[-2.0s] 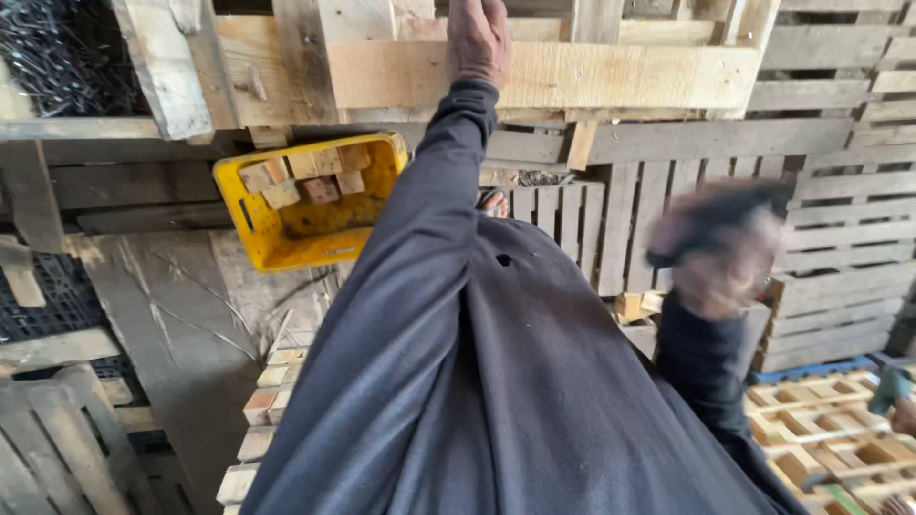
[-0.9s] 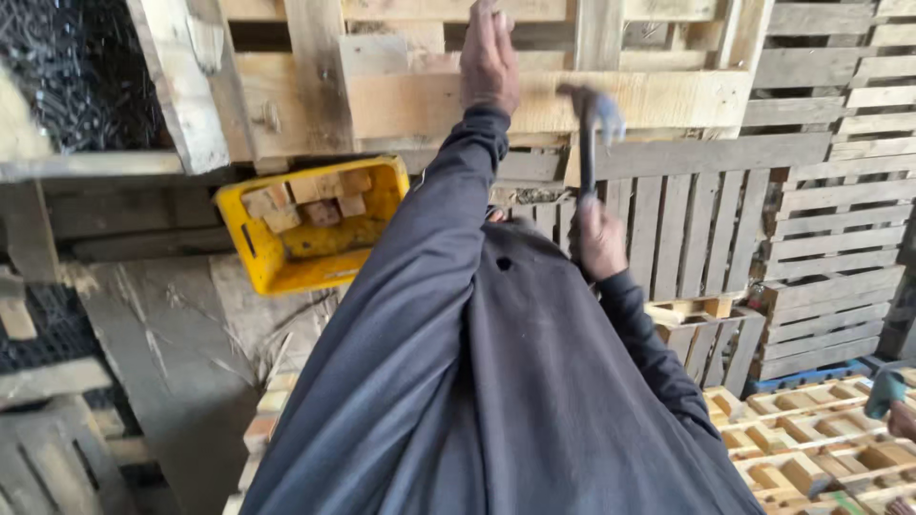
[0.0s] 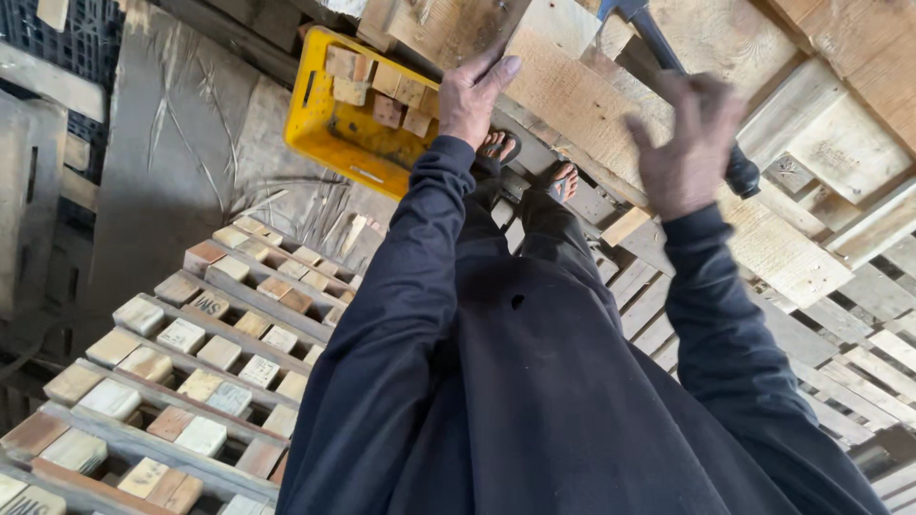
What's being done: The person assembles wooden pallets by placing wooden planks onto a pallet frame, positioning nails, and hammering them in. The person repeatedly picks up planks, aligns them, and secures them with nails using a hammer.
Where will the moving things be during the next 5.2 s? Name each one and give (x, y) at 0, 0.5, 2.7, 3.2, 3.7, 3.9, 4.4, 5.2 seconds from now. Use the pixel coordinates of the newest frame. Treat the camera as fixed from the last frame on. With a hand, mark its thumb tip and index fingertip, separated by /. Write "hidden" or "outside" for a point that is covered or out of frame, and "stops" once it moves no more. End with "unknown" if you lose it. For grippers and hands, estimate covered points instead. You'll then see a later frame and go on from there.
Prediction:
pale rough-sawn wooden plank: (673, 179) (669, 182) (691, 159) (690, 156) (672, 156) (693, 167) (699, 196) (642, 193)
pale wooden block: (558, 26) (564, 40) hidden hidden hidden hidden (561, 92) (543, 88)
small bunch of nails: hidden hidden hidden hidden hidden hidden (464, 128) (480, 66)
left hand: (512, 67)/(504, 48) (495, 120)/(528, 4) unknown
right hand: (618, 127)/(659, 98) (530, 131)/(568, 88) (546, 117)/(544, 91) (541, 111)/(540, 94) (601, 91)/(568, 74) (622, 95)/(585, 83) (548, 130)/(597, 101) (558, 117)/(578, 92)

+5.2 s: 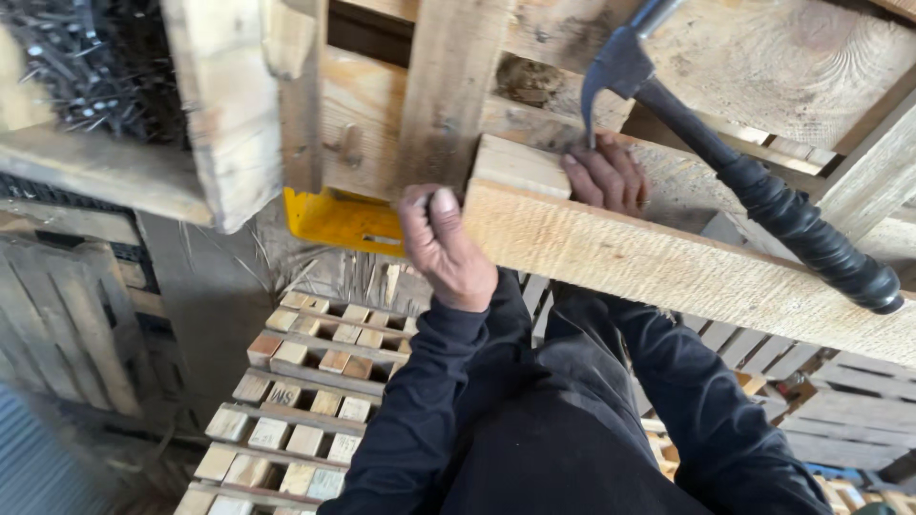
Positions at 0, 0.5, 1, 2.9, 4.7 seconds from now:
pale rough-sawn wooden plank: (687, 275) (712, 285) (715, 309) (736, 173) (724, 179)
pale wooden block: (522, 167) (507, 170) (520, 158) (509, 96) hidden
small bunch of nails: (428, 209) (436, 236) (425, 242) hidden hidden
left hand: (443, 193)/(448, 195) (450, 211)/(447, 202) (441, 223)/(442, 218) (385, 194)/(421, 209) unknown
right hand: (552, 196)/(570, 157) (540, 205)/(555, 164) (512, 229)/(577, 170) (606, 109)/(577, 112) (603, 129)/(560, 121)

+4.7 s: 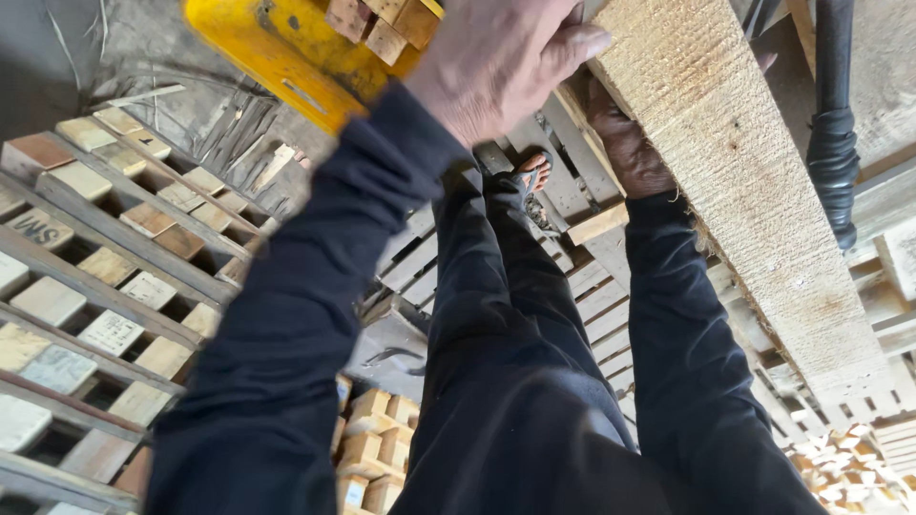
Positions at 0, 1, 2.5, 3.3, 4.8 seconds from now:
claw hammer with black grip: (833, 93) (833, 93) (765, 278) (677, 241) (766, 215)
pale rough-sawn wooden plank: (744, 179) (735, 200) (792, 238) stops
right hand: (670, 83)/(627, 58) (628, 86)/(610, 66) (710, 347)/(705, 317) (618, 287)/(612, 287) (701, 286)/(665, 275)

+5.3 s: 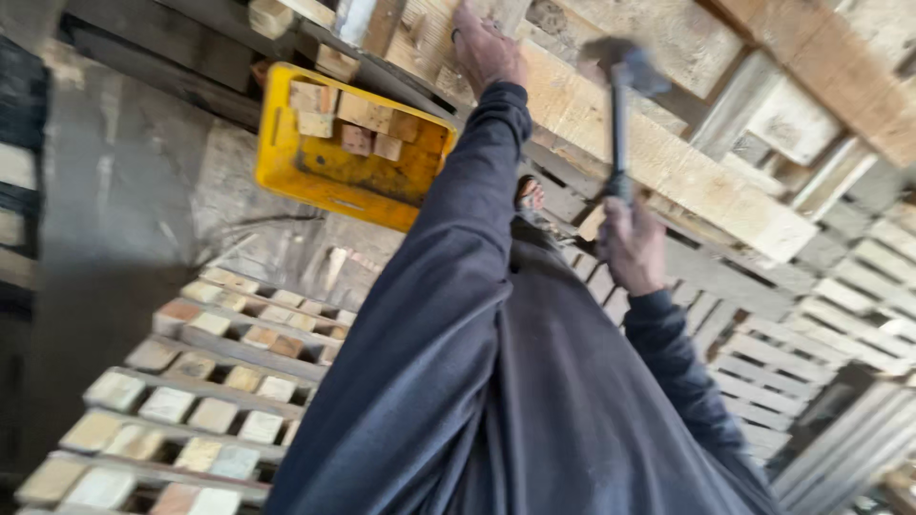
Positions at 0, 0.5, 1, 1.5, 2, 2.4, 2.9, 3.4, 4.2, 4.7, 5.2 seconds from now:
claw hammer with black grip: (620, 143) (592, 146) (597, 179) (600, 187) (593, 187) (590, 180) (623, 173) (696, 250) (676, 231) (560, 145) (639, 46)
small bunch of nails: hidden hidden (496, 62) (486, 73) (507, 68) (516, 73) hidden hidden hidden hidden hidden
left hand: (486, 13)/outside (489, 3)/outside (492, 35)/(499, 44) (479, 71)/(487, 75) (522, 62)/(522, 51) (526, 69)/(528, 64) (518, 90)/(500, 54) (542, 115)/(486, 79) (546, 113)/(490, 76) (508, 87)/(465, 52) outside
right hand: (604, 206)/(603, 210) (584, 209)/(584, 215) (591, 227)/(588, 231) (594, 231)/(591, 239) (588, 235)/(587, 245) (585, 230)/(581, 234) (606, 228)/(603, 218) (708, 254)/(673, 237) (653, 203)/(630, 200) (577, 197)/(572, 214) (647, 103)/(675, 86)

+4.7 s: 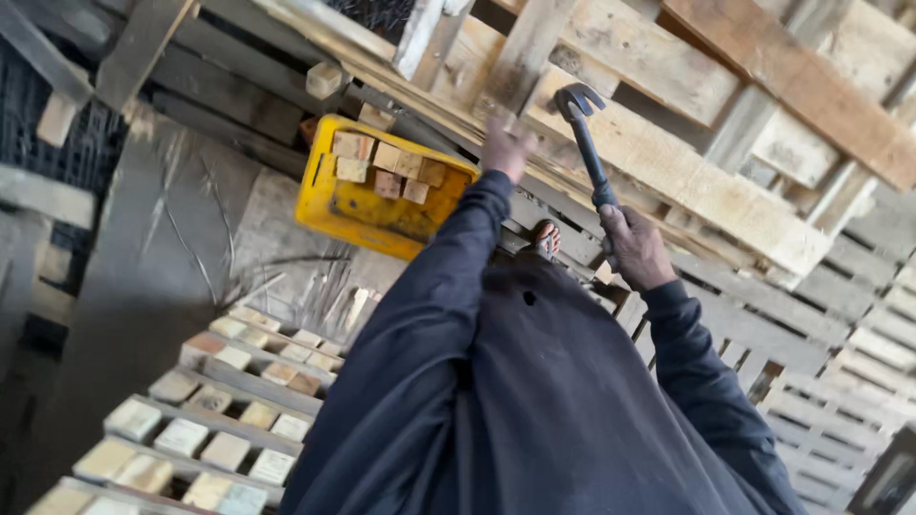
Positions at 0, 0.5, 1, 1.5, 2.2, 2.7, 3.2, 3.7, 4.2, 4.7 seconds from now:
claw hammer with black grip: (590, 157) (655, 77) stops
pale rough-sawn wooden plank: (676, 172) (676, 172) (657, 168) (515, 249) (233, 410) outside outside outside outside hidden
pale wooden block: hidden hidden hidden hidden (338, 356) outside outside outside outside hidden
left hand: (538, 117)/(499, 90) outside (578, 88)/(565, 84) (549, 31)/outside (329, 386)/(320, 354) outside outside outside outside (410, 371)/(391, 353)
right hand: (605, 211)/(601, 230) (664, 130)/(688, 116) (650, 158)/(655, 141) (621, 93)/(592, 69) (159, 314)/(117, 291) outside outside outside (300, 401)/(298, 392) (386, 367)/(378, 349)

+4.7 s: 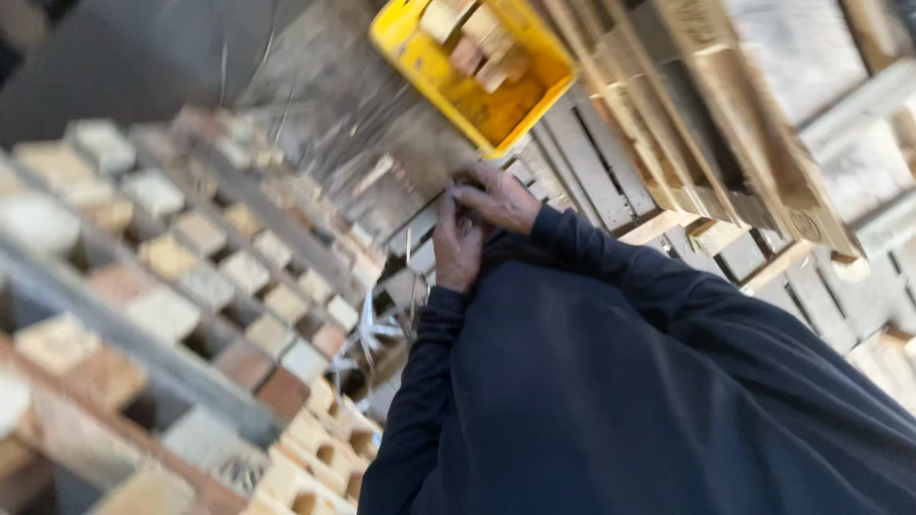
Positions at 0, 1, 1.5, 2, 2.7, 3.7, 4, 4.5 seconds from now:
reddish wooden block: hidden hidden hidden outside outside (772, 11) (772, 14) (777, 4)
left hand: (479, 214)/(461, 189) outside outside outside outside (760, 48)/outside (767, 38)/outside (766, 32)/outside
right hand: (459, 193)/(454, 173) (781, 64)/(773, 52) unknown

